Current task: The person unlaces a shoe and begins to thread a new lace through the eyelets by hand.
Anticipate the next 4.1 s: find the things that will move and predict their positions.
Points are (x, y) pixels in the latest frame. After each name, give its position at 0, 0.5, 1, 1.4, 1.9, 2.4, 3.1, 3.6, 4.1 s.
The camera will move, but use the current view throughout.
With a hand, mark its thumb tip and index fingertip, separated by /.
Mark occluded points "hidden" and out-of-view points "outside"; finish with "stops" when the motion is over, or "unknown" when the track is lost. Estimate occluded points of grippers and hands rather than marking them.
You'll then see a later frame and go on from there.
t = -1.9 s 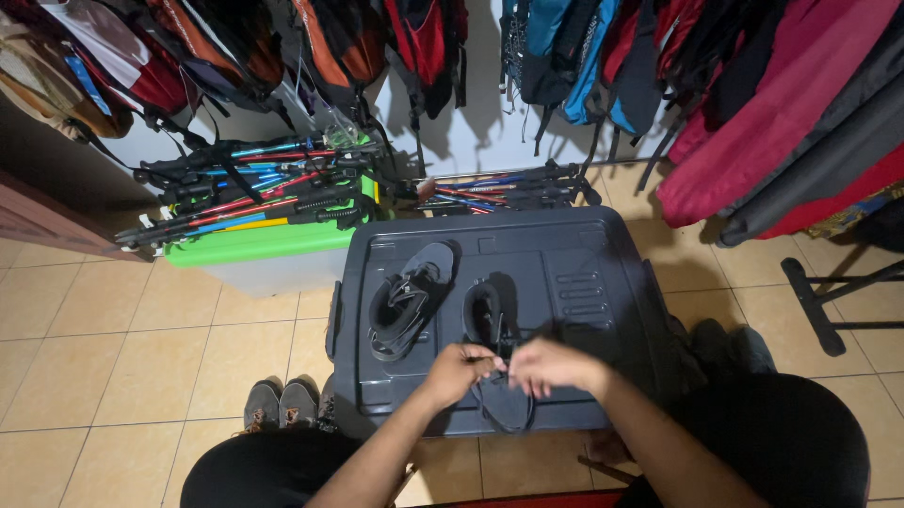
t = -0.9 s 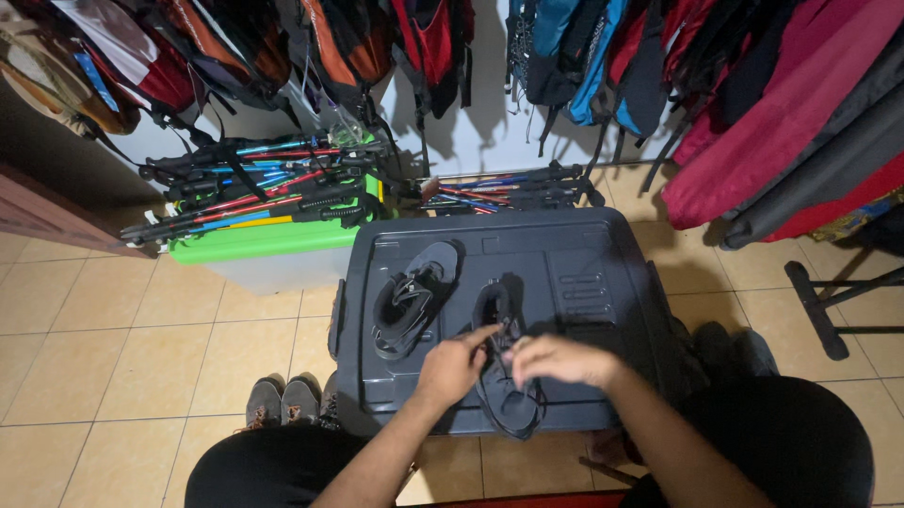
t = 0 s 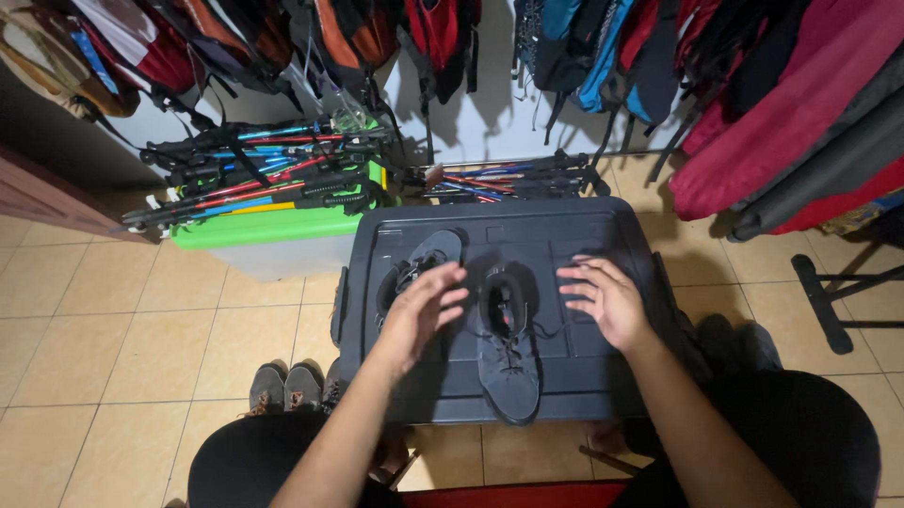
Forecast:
dark shoelace: (508, 349) (501, 343) (507, 338) (499, 343) (502, 341) (502, 343) (528, 329) (499, 342) (518, 346)
left hand: (442, 281)/(457, 264) (488, 341)/(492, 330) (470, 327)/(474, 323) (482, 338)/(487, 329) (480, 337)/(486, 326) (476, 333)/(481, 326) (475, 334)/(478, 328) (480, 336)/(492, 310) (478, 337)/(487, 319)
right hand: (582, 269)/(575, 260) (511, 342)/(505, 328) (520, 330)/(515, 329) (504, 349)/(501, 341) (506, 351)/(499, 323) (516, 333)/(523, 350) (565, 310)/(559, 312) (506, 335)/(503, 325) (546, 365)/(555, 371)

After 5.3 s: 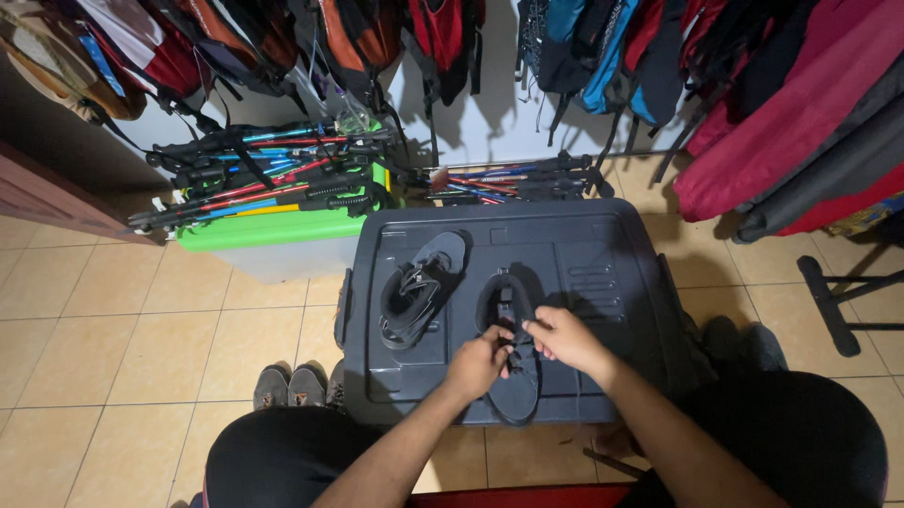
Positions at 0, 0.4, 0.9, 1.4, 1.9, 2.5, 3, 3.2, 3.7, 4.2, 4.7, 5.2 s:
dark shoelace: (514, 353) (513, 354) (508, 350) (505, 343) (501, 342) (484, 340) (496, 351) (507, 348) (522, 349) (502, 348) stops
left hand: (510, 349)/(511, 338) (512, 353)/(518, 350) (493, 332)/(489, 350) (494, 321)/(494, 321) (479, 316)/(490, 323) (420, 277)/(433, 274) (485, 341)/(501, 308) (484, 344)/(489, 341) (481, 342)/(487, 342) (485, 343)/(486, 341) (487, 344)/(488, 342) (482, 355)/(487, 338)
right hand: (529, 326)/(531, 334) (531, 328)/(542, 319) (538, 331)/(546, 338) (536, 329)/(546, 332) (539, 329)/(547, 337) (539, 329)/(548, 337) (510, 361)/(505, 354) (513, 351)/(504, 346) (538, 349)/(550, 356) (510, 348)/(499, 346) (502, 347)/(499, 338) (501, 347)/(494, 326)

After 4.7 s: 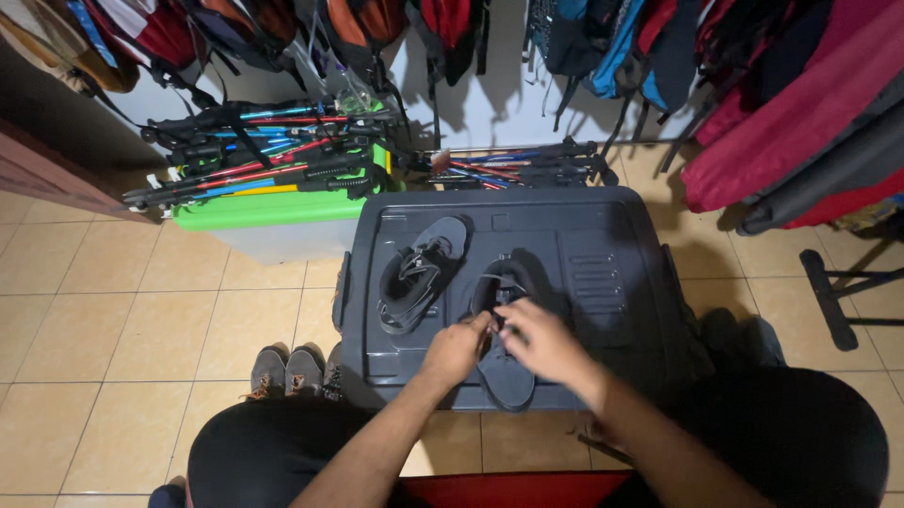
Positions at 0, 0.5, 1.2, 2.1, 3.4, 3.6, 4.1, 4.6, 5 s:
dark shoelace: (501, 330) (502, 336) (515, 341) (534, 332) (512, 328) (492, 310) (508, 334) (499, 316) (508, 329)
left hand: (488, 330)/(488, 328) (482, 341)/(488, 325) (483, 334)/(488, 329) (510, 344)/(506, 341) (500, 325)/(506, 320) (445, 283)/(452, 283) (503, 337)/(504, 331) (487, 316)/(492, 288) (501, 322)/(500, 318)
right hand: (503, 334)/(500, 325) (501, 334)/(495, 313) (523, 347)/(523, 340) (568, 322)/(534, 297) (534, 318)/(527, 313) (538, 321)/(534, 318) stops

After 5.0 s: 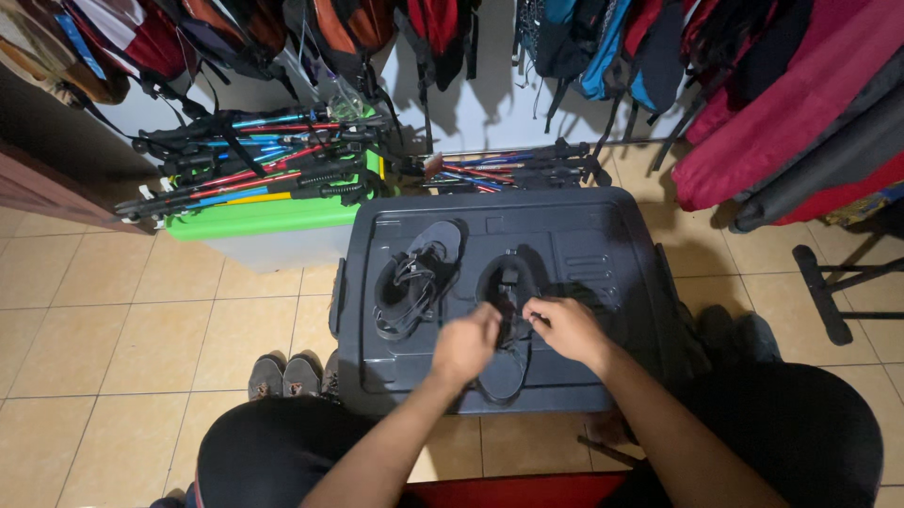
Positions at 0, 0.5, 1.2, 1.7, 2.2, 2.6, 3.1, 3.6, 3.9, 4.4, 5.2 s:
left hand: (497, 325)/(495, 321) (483, 346)/(486, 325) (494, 359)/(498, 346) (477, 332)/(480, 330) (488, 342)/(486, 330) (485, 341)/(490, 329) (489, 338)/(490, 336) stops
right hand: (531, 319)/(529, 321) (503, 356)/(501, 350) (512, 350)/(511, 352) (504, 352)/(496, 343) (502, 347)/(496, 343) (498, 350)/(498, 339) (507, 355)/(504, 348) (513, 347)/(517, 352) (500, 353)/(508, 343) (515, 346)/(516, 351) (503, 347)/(502, 342)

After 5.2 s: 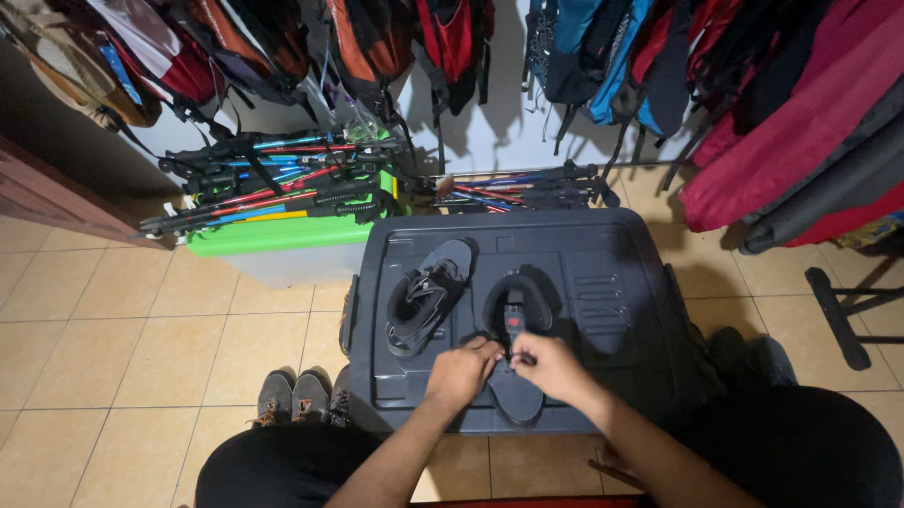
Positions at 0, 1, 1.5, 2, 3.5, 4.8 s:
dark shoelace: (514, 360) (509, 360) (514, 357) (522, 356) (507, 362) (543, 343)
right hand: (514, 365)/(512, 360) (511, 366)/(513, 363) (521, 345)/(516, 348) (532, 332)/(527, 335) (516, 370)/(510, 370) (576, 329)/(578, 337)

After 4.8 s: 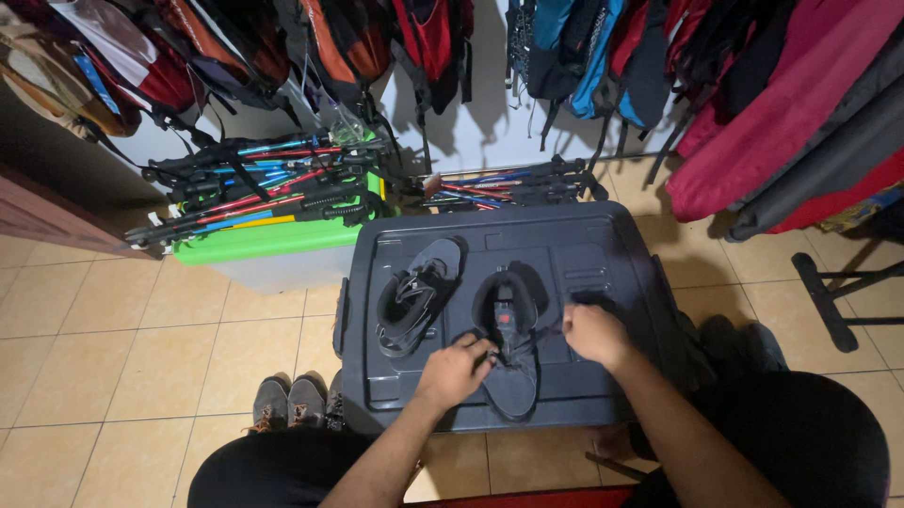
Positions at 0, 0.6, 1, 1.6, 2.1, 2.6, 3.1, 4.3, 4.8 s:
dark shoelace: (534, 339) (515, 359) (513, 360) (511, 359) (512, 347) (495, 318) (491, 333) (506, 368) (506, 369)
left hand: (493, 363)/(492, 353) (508, 365)/(507, 357) (504, 365)/(505, 359) (507, 359)/(510, 353) (511, 365)/(509, 338) (472, 313)/(478, 308) (457, 309)/(438, 260) (506, 379)/(505, 376) (508, 378)/(510, 373)
right hand: (566, 323)/(569, 331) (526, 345)/(510, 332) (528, 352)/(515, 343) (528, 355)/(521, 349) (529, 345)/(533, 337) (553, 322)/(558, 324) (530, 357)/(524, 354) (526, 357)/(517, 355) (524, 368)/(522, 356)

